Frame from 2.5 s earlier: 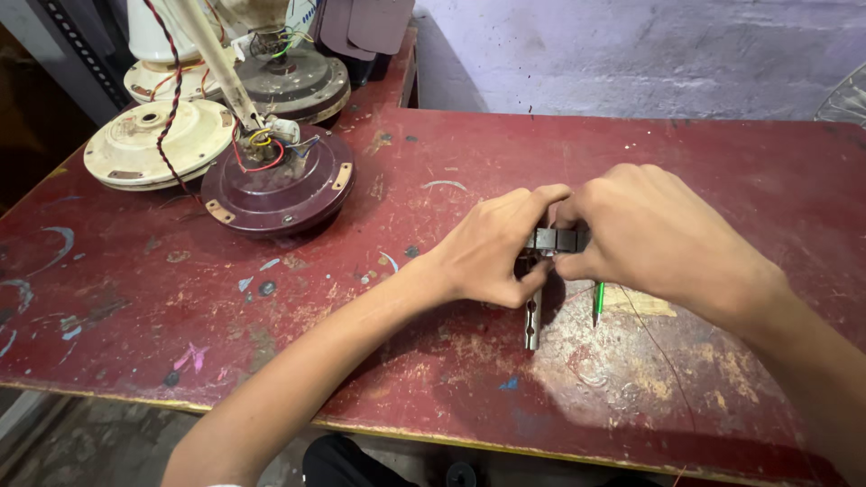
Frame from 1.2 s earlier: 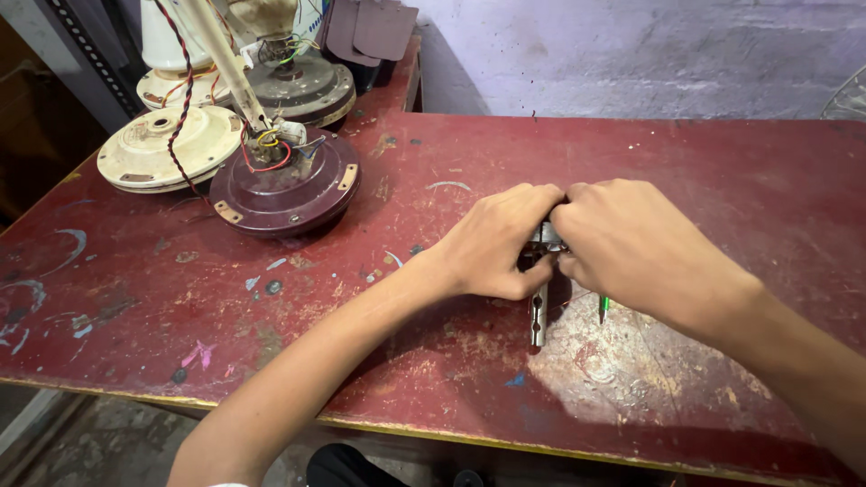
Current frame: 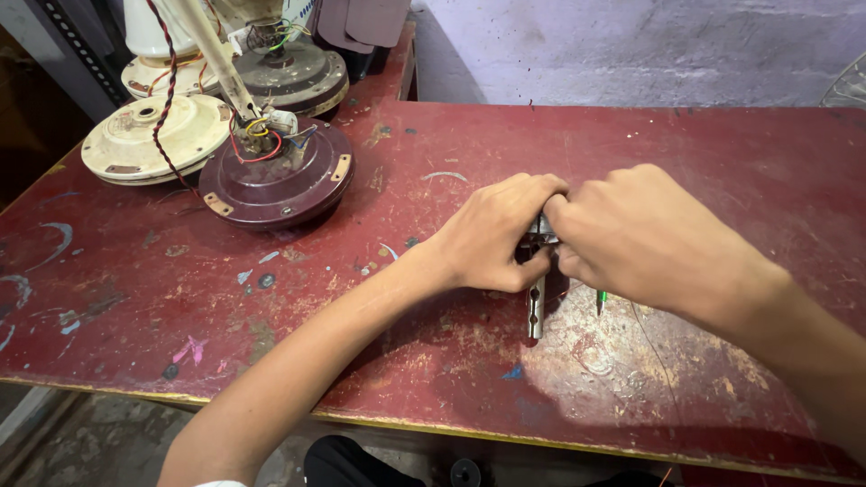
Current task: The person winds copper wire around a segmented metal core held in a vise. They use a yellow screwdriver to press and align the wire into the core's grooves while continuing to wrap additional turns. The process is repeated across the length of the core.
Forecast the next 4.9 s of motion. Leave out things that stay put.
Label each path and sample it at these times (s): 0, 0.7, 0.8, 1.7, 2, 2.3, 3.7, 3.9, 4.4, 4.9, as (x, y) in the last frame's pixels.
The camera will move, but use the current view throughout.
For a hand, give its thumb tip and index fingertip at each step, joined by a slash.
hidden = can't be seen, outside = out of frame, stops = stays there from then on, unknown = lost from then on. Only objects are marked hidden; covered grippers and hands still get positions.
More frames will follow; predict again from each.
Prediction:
thin copper wire: (647, 331) (678, 336) (678, 336) (640, 280) (661, 243) (653, 189) (585, 172) (568, 188) (561, 175) (564, 186)
left hand: (544, 254)/(565, 192) (556, 254)/(568, 191) (558, 259)/(568, 202) (576, 252)/(568, 211) (573, 254)/(569, 210) (572, 255)/(566, 212) (567, 250)/(562, 209) (560, 248)/(564, 210) (569, 245)/(551, 213) (567, 248)/(547, 212)
right hand: (572, 249)/(584, 228) (594, 249)/(599, 224) (602, 265)/(631, 254) (693, 302)/(741, 316) (688, 231)/(720, 239) (698, 167)/(724, 159) (591, 129)/(613, 112) (555, 159)/(571, 149) (563, 146)/(577, 133) (567, 158)/(573, 152)

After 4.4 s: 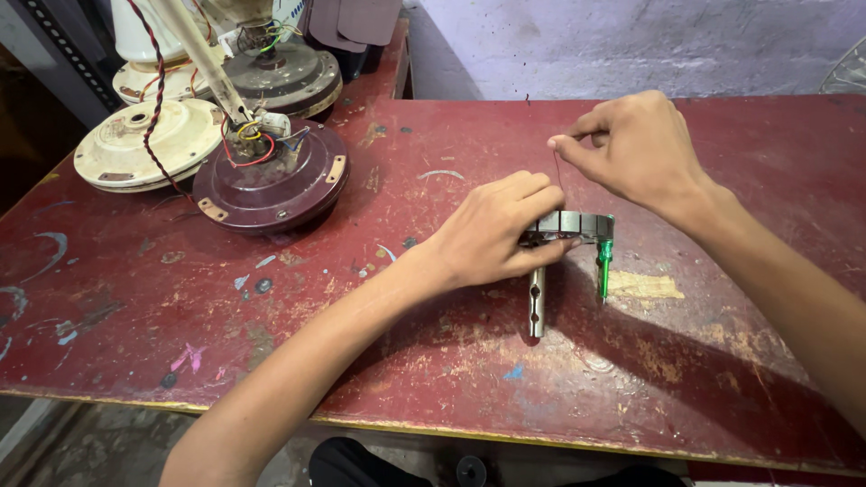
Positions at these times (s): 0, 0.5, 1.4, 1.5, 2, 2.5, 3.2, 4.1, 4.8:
thin copper wire: (558, 173) (561, 186) (578, 243) (576, 242) (589, 238) (559, 267) hidden (668, 320) (699, 338)
left hand: (567, 245)/(549, 212) (565, 247)/(544, 211) (565, 247)/(567, 215) (565, 248)/(559, 216) (567, 246)/(547, 211) (538, 253)/(548, 209) (541, 252)/(553, 209) (541, 254)/(550, 204) (547, 249)/(568, 162)
right hand: (560, 143)/(573, 129) (564, 155)/(570, 149) (589, 267)/(597, 263) (590, 266)/(601, 264) (624, 236)/(631, 237) (595, 288)/(602, 307) (599, 263)/(608, 232) (570, 248)/(590, 205) (572, 244)/(563, 200)

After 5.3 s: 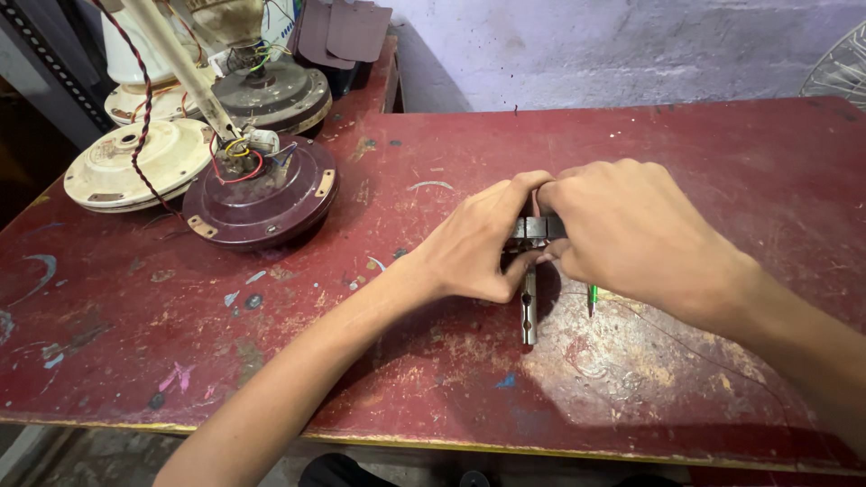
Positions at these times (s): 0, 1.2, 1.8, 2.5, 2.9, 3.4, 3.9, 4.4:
thin copper wire: (663, 331) (678, 343) (628, 302) (578, 261) (582, 255) (589, 248) (576, 232) (550, 212)
left hand: (526, 257)/(550, 179) (530, 259)/(542, 197) (532, 259)/(553, 209) (550, 251)/(550, 217) (561, 262)/(553, 222) (555, 249)/(538, 222) (554, 249)/(534, 224) (548, 251)/(535, 222)
right hand: (569, 249)/(571, 225) (566, 254)/(566, 226) (579, 316)/(604, 283) (619, 263)/(629, 262) (610, 267)/(627, 258) (621, 246)/(635, 229) (613, 212)/(615, 210) (553, 200)/(554, 195)

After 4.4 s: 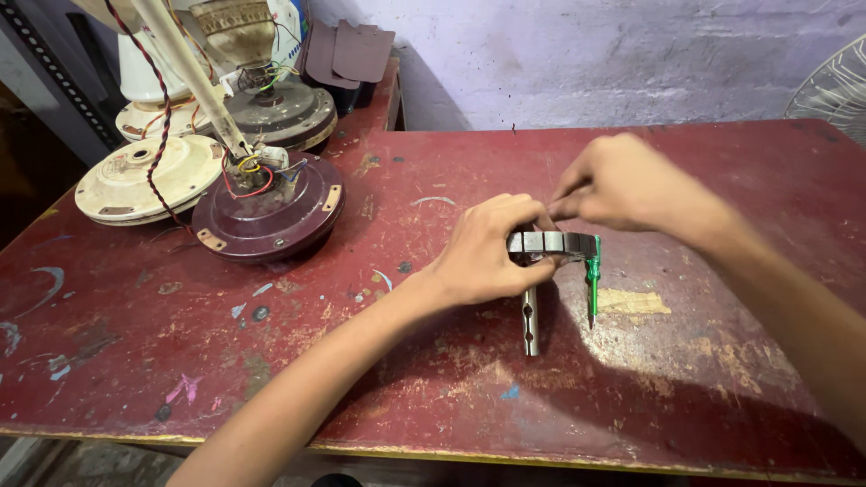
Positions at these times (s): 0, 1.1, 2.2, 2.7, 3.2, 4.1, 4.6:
thin copper wire: (552, 225) (739, 309) (552, 248) (551, 260) (690, 320) (577, 259) (582, 251)
left hand: (552, 262)/(540, 234) (547, 266)/(533, 243) (539, 263)/(543, 226) (548, 264)/(550, 209) (549, 273)/(552, 225) (548, 267)/(534, 238) (551, 267)/(533, 239)
right hand: (555, 213)/(556, 208) (536, 236)/(532, 229) (617, 281)/(594, 267) (591, 327)/(584, 314) (574, 347)/(573, 345) (614, 242)/(617, 230) (616, 226)/(618, 218)

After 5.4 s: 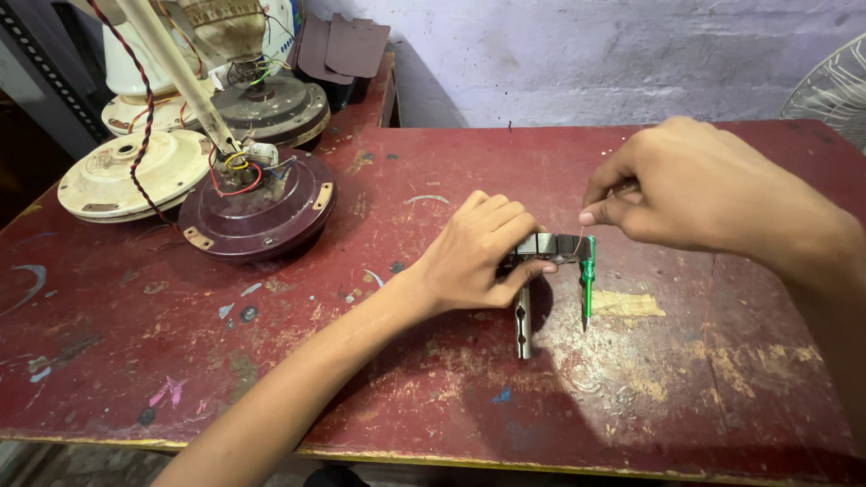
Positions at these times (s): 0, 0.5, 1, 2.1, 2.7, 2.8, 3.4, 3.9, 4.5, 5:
thin copper wire: (579, 239) (549, 221) (532, 229) (697, 364) (543, 272) (543, 275) (642, 375) (601, 351) (604, 361) (598, 356)
left hand: (550, 271)/(525, 242) (545, 269)/(529, 237) (547, 268)/(539, 226) (548, 274)/(540, 241) (544, 244)/(532, 239) (546, 253)/(529, 241) (527, 275)/(540, 236) (533, 272)/(542, 189) (523, 274)/(544, 193) (520, 274)/(545, 195)
right hand: (596, 213)/(596, 204) (556, 197)/(567, 190) (544, 209)/(541, 201) (564, 276)/(576, 272) (570, 343)/(560, 333) (558, 346)/(552, 340) (586, 296)/(596, 282) (544, 270)/(547, 232) (547, 276)/(563, 246) (557, 269)/(559, 234)

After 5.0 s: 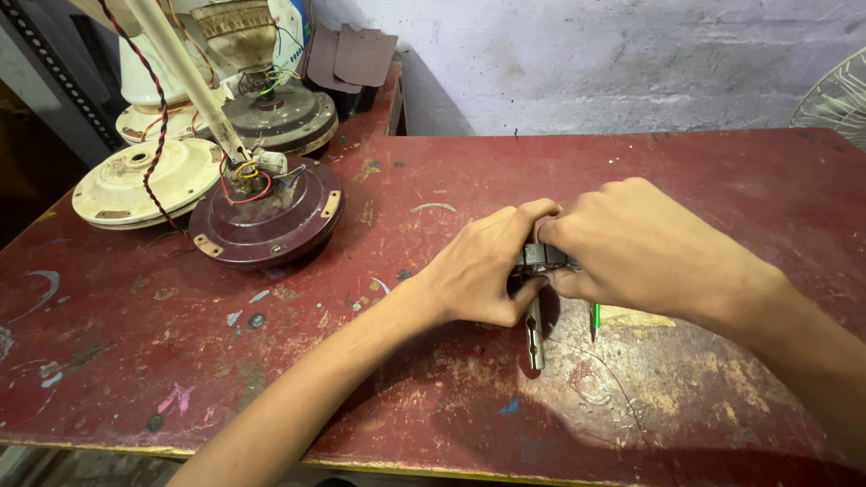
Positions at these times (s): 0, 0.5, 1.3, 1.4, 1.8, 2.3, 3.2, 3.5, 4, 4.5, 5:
thin copper wire: (606, 368) (608, 370) (613, 388) (613, 388) (613, 388) hidden hidden hidden hidden (559, 305) (597, 291)
small green screwdriver: (594, 314) (594, 314) (594, 314) (601, 309) (606, 143) hidden hidden hidden hidden hidden hidden
long yellow screwdriver: hidden hidden hidden hidden hidden hidden (637, 436) (678, 269) (641, 314) (616, 278) (616, 278)
left hand: (527, 284)/(553, 205) (531, 284)/(552, 205) (532, 281)/(544, 249) (527, 282)/(542, 252) (530, 282)/(542, 249) (533, 284)/(545, 253) (535, 280)/(548, 249) (533, 281)/(545, 252) (553, 287)/(547, 251) (555, 291)/(537, 255) (562, 287)/(537, 255)
right hand: (565, 279)/(567, 244) (555, 288)/(576, 251) (586, 241)/(613, 259) (584, 280)/(606, 287) (620, 157)/(610, 160) outside/(238, 451) (662, 364)/(621, 388) (699, 141)/(673, 180) (595, 234)/(609, 239) (573, 330)/(569, 333) (633, 306)/(620, 320)

